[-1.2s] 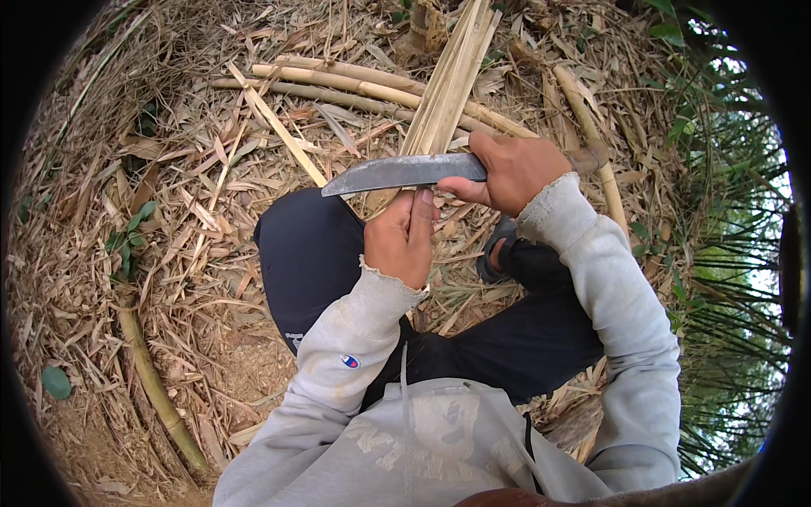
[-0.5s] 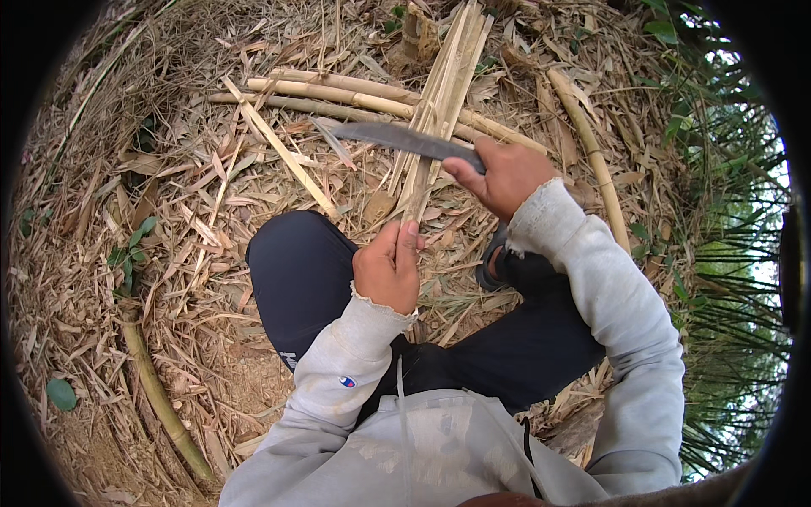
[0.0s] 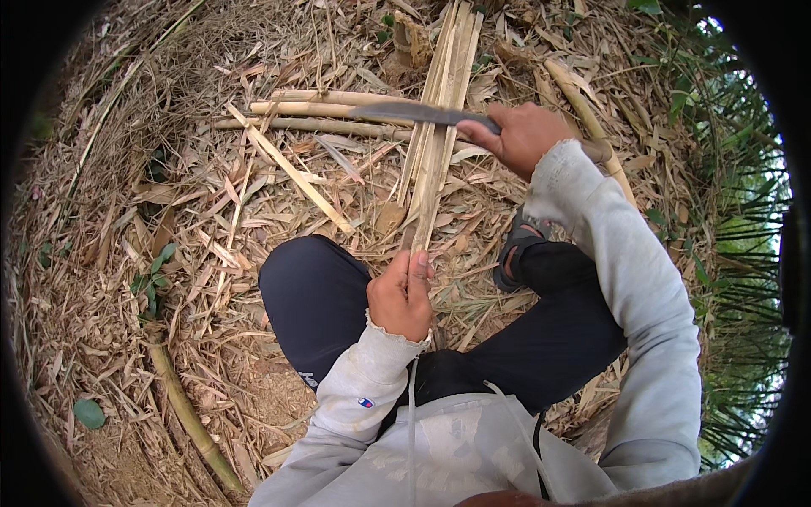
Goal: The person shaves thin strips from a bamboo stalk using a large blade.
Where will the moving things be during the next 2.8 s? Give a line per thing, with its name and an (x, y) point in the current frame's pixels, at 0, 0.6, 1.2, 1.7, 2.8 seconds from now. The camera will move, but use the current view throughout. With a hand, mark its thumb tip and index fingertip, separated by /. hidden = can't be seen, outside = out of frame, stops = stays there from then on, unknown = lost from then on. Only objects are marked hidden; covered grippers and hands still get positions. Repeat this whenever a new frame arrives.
large steel knife with wooden handle: (452, 118) (496, 59) (508, 77) (466, 69) (449, 153)
long split bamboo strip: (428, 209) (435, 200) (446, 208) (444, 188) (430, 184)
left hand: (421, 252)/(426, 273) (421, 281)/(426, 300) (422, 269)/(441, 292) (434, 201)/(452, 228) (426, 202)/(437, 229)
right hand: (456, 131)/(500, 135) (516, 69)/(539, 113) (473, 98)/(482, 118) (474, 107)/(475, 138) (453, 177)/(494, 157)

